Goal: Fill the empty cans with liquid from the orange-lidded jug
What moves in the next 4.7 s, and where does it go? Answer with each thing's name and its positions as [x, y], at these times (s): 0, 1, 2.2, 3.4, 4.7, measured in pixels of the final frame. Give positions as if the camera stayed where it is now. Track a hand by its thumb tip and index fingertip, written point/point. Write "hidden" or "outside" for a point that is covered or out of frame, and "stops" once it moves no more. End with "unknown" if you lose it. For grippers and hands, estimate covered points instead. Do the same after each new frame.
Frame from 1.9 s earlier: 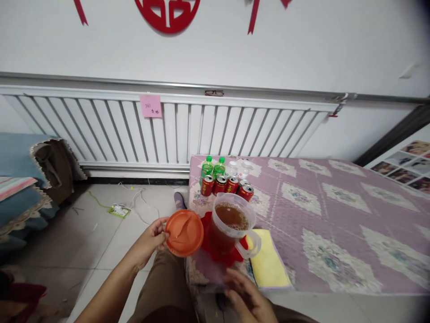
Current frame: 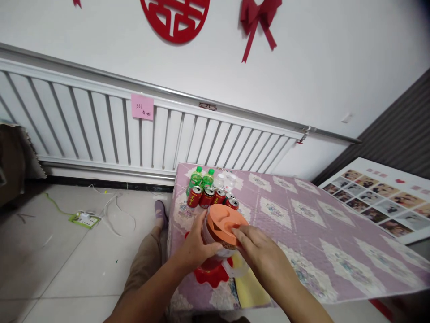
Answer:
orange jug lid: [227, 223] [224, 225] [219, 227] [224, 228] [224, 229]
left hand: [218, 246]/[208, 210] [217, 246]/[207, 210] [219, 254]/[206, 210] [212, 254]/[206, 216] [193, 237]/[197, 228]
right hand: [240, 243]/[230, 231] [225, 247]/[220, 208] [220, 253]/[213, 210] [253, 247]/[247, 248] [245, 255]/[236, 270]

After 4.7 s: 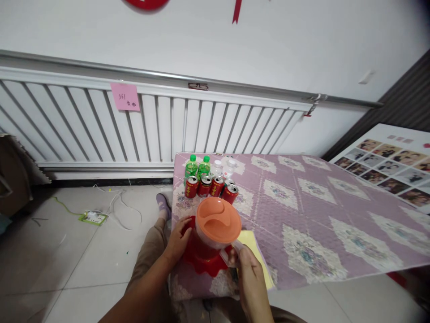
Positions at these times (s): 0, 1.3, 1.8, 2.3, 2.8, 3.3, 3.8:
orange jug lid: [218, 220] [214, 220] [212, 223] [213, 221] [225, 215] [244, 191] [251, 192]
clear plastic jug: [213, 239] [210, 239] [209, 240] [210, 240] [218, 235] [237, 207] [244, 208]
left hand: [190, 228]/[194, 219] [186, 228]/[184, 218] [197, 221]/[198, 217] unknown
right hand: [241, 246]/[233, 260] [237, 244]/[231, 250] [244, 247]/[235, 256] [241, 237]/[244, 258] [260, 230]/[257, 250] [272, 202]/[270, 218] [272, 204]/[270, 218]

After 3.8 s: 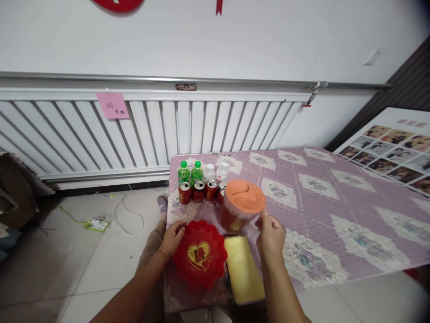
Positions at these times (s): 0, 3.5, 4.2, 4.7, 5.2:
left hand: [184, 228]/[187, 225] [176, 248]/[173, 234] [187, 247]/[185, 232] [184, 232]/[184, 226] [181, 234]/[182, 229]
right hand: [262, 211]/[260, 225] [236, 270]/[243, 252] [237, 268]/[239, 251] [240, 251]/[238, 253] [240, 257]/[237, 259]

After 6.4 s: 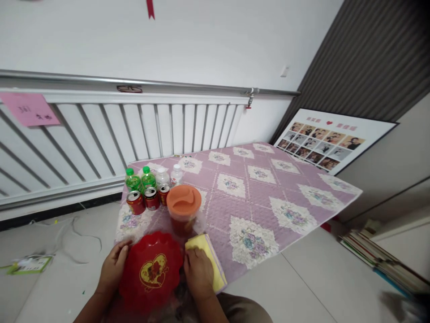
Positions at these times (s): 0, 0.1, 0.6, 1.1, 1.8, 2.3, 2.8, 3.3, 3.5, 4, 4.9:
left hand: [127, 246]/[131, 242] [127, 245]/[131, 242] [126, 245]/[132, 240] [128, 245]/[133, 239] [128, 245]/[134, 239] [129, 245]/[135, 239] [130, 245]/[136, 239] [130, 246]/[136, 240] [131, 246]/[135, 241] [131, 246]/[135, 241] [115, 251]/[118, 242]
right hand: [189, 255]/[186, 256] [189, 255]/[186, 255] [192, 252]/[189, 252] [184, 210]/[199, 195] [169, 195]/[179, 182] [169, 194]/[178, 182] [169, 249]/[170, 234] unknown

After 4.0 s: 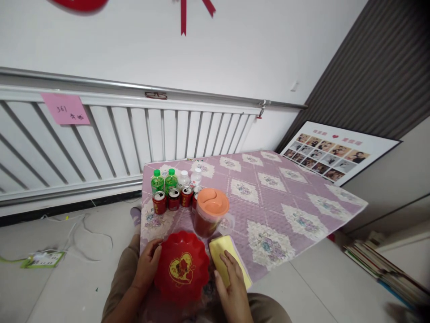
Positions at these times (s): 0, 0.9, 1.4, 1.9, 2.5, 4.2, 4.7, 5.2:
left hand: [161, 245]/[163, 241] [159, 249]/[157, 240] [173, 220]/[173, 241] [179, 219]/[182, 241] [177, 232]/[178, 226] unknown
right hand: [218, 271]/[219, 255] [209, 268]/[205, 260] [238, 222]/[228, 242] [220, 223]/[213, 245] [207, 241]/[208, 248] [220, 247]/[219, 261] stops

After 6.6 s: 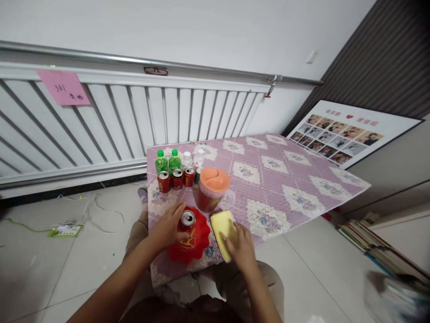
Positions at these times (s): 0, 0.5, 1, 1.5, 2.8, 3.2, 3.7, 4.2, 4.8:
orange jug lid: [215, 179] [215, 179] [215, 179] [215, 179] hidden [214, 214] [205, 213] [197, 213] [192, 213]
clear plastic jug: [211, 195] [211, 195] [211, 195] [211, 193] hidden [220, 235] [213, 233] [208, 233] [206, 232]
red drink can: [187, 225] [186, 223] [183, 222] [182, 223] [181, 220] [179, 221] [178, 217] stops
folded yellow cloth: [225, 234] [219, 234] [219, 241] stops
left hand: [185, 234]/[187, 204] [189, 231]/[185, 207] [186, 229]/[179, 207] [184, 229]/[180, 209] [183, 229]/[176, 206] [180, 231]/[174, 207] [180, 229]/[172, 204] stops
right hand: [225, 235]/[231, 225] [220, 239]/[225, 227] [230, 223]/[238, 213] [228, 190]/[226, 197] unknown

